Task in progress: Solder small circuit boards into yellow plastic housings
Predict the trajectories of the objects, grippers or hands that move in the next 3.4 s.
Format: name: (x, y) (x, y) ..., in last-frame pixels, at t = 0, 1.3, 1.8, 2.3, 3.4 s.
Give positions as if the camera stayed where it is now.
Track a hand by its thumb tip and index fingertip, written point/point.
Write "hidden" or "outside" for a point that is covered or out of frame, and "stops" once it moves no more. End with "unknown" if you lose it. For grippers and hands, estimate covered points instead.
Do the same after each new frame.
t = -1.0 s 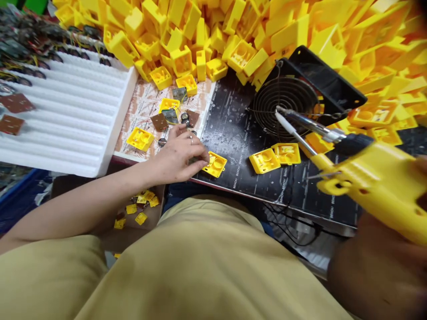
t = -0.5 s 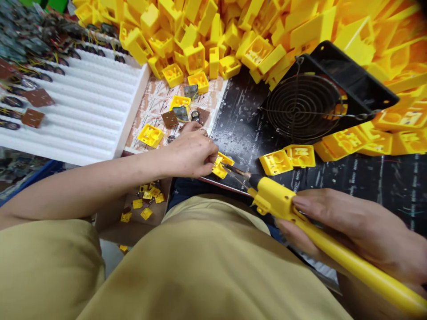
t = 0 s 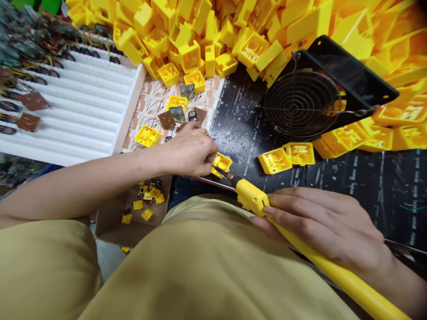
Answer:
yellow soldering gun: (264, 207) hidden (289, 143) (270, 155) (263, 146)
yellow plastic housing with wired board: (221, 164) (220, 165) (184, 83) (134, 209) hidden
left hand: (207, 163)/(203, 164) (206, 159)/(210, 154) (193, 127)/(201, 80) (140, 208)/(143, 206) (175, 22)/(178, 24)

